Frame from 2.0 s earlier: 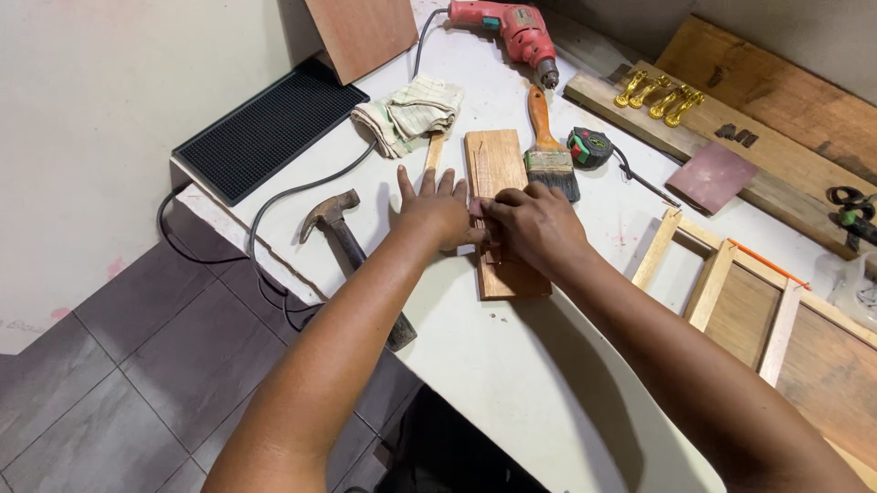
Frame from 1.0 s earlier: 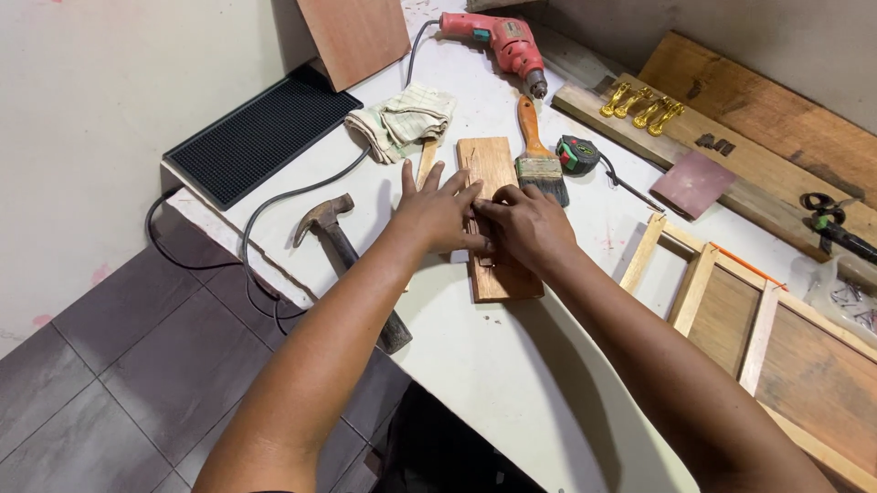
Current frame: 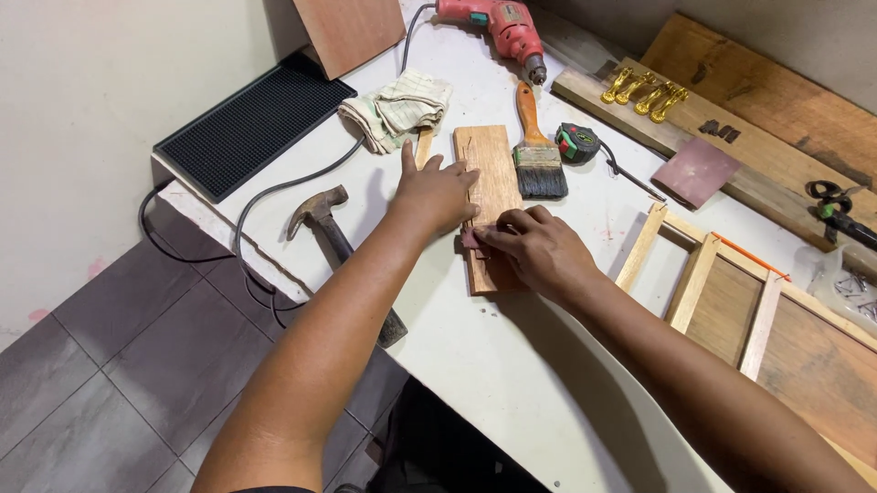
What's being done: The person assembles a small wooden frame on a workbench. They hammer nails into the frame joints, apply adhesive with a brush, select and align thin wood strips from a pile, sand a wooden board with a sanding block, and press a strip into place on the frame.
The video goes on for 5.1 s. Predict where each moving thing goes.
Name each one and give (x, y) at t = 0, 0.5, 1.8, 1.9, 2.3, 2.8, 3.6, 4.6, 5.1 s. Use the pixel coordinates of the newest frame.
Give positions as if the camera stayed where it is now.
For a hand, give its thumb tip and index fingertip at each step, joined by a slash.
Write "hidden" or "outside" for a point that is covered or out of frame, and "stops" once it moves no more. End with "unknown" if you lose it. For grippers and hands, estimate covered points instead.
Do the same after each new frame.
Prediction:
small folded maroon sandpaper: (473, 238) (470, 238) (475, 230) (471, 209) (470, 202) (468, 219) (470, 249) (469, 232) (466, 208)
left hand: (474, 211)/(475, 170) (463, 177)/(467, 183) (443, 182)/(477, 171) (458, 193)/(476, 173) (460, 193)/(474, 172) (450, 190)/(475, 175) (438, 184)/(470, 175) (438, 186)/(470, 170) (459, 204)/(470, 165)
right hand: (508, 252)/(477, 230) (504, 248)/(475, 233) (510, 241)/(481, 224) (505, 220)/(476, 204) (496, 218)/(470, 200) (498, 234)/(473, 213) (507, 260)/(475, 244) (504, 247)/(473, 228) (492, 223)/(468, 205)

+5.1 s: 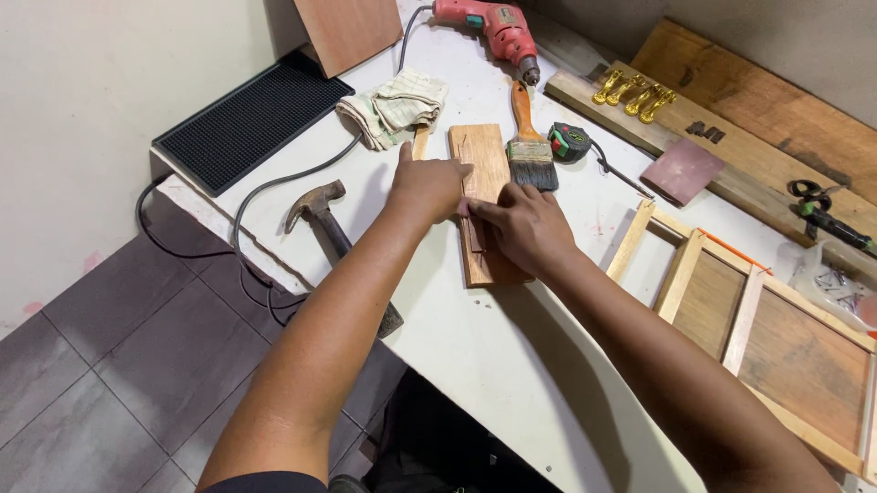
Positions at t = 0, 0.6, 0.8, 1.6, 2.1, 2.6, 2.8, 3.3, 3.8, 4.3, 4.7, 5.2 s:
short thin wood strip: (470, 199) (452, 194) (460, 185) (469, 175) (471, 172) (475, 172) (474, 182) (477, 171) (476, 155) (472, 168) (479, 174) (470, 164)
small folded maroon sandpaper: (466, 208) (485, 215) (484, 212) (500, 216) stops
left hand: (459, 205)/(469, 167) (479, 211)/(446, 202) (468, 196)/(453, 179) (455, 178)/(447, 172) (455, 175)/(449, 169) (457, 175)/(447, 170) (455, 185)/(447, 184) (459, 169)/(451, 168) (474, 197)/(501, 153) (475, 195)/(502, 161) (461, 192)/(472, 151) (444, 183)/(446, 153)
right hand: (492, 222)/(468, 205) (489, 222)/(488, 205) (483, 214)/(482, 197) (490, 181)/(492, 170) (488, 190)/(492, 169) (497, 188)/(498, 165) (501, 189)/(501, 178) (506, 173)/(504, 167) (518, 158)/(513, 156) (509, 167)/(508, 165) (517, 168)/(517, 168) (474, 203)/(495, 148)

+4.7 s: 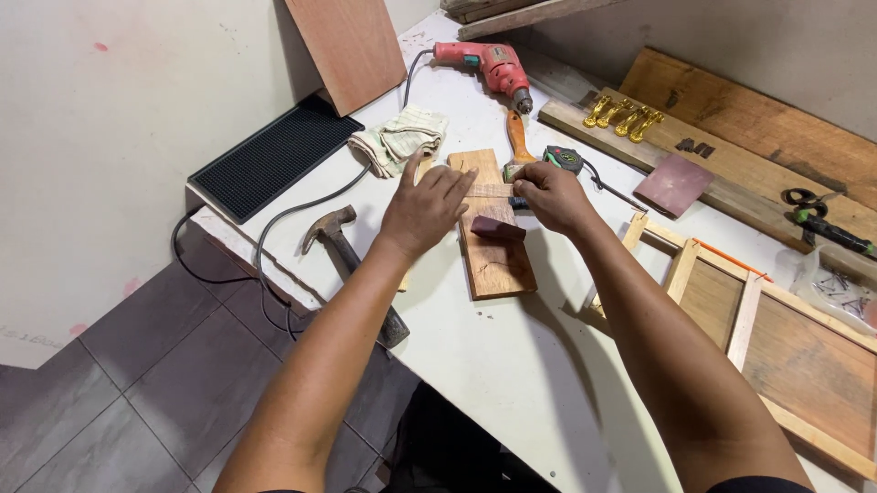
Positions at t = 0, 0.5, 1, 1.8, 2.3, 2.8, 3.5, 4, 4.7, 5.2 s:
short thin wood strip: (480, 190) (472, 182) (465, 182) (491, 177) (475, 179) (485, 187) (484, 195) (536, 209) (789, 356) (844, 437)
left hand: (464, 207)/(472, 169) (448, 200)/(449, 173) (446, 201)/(446, 175) (457, 208)/(454, 159) (492, 238)/(496, 179) (464, 200)/(464, 175) (453, 209)/(451, 190) (513, 222)/(511, 200) (722, 334)/(731, 322) (778, 402)/(774, 391)
right hand: (516, 184)/(516, 185) (476, 218)/(495, 167) (465, 218)/(483, 166) (533, 179)/(534, 183) (522, 181)/(526, 188) (521, 182)/(525, 186) (538, 186)/(531, 181) (582, 223)/(586, 209) (843, 399)/(861, 386) outside

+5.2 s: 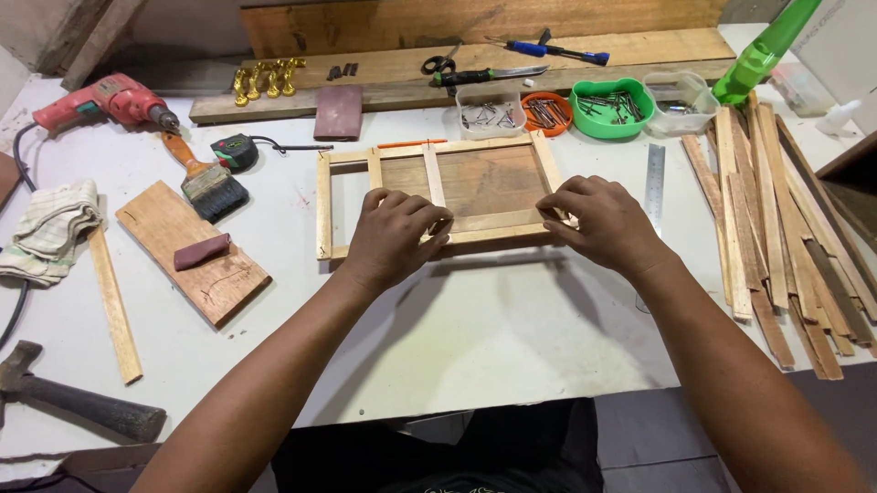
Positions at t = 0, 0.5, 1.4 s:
short thin wood strip: (493, 220) (488, 260) (487, 268)
left hand: (446, 229)/(441, 223) (443, 280)/(433, 269) (442, 283)/(439, 276)
right hand: (547, 222)/(545, 210) (539, 261)/(536, 249) (536, 273)/(535, 258)

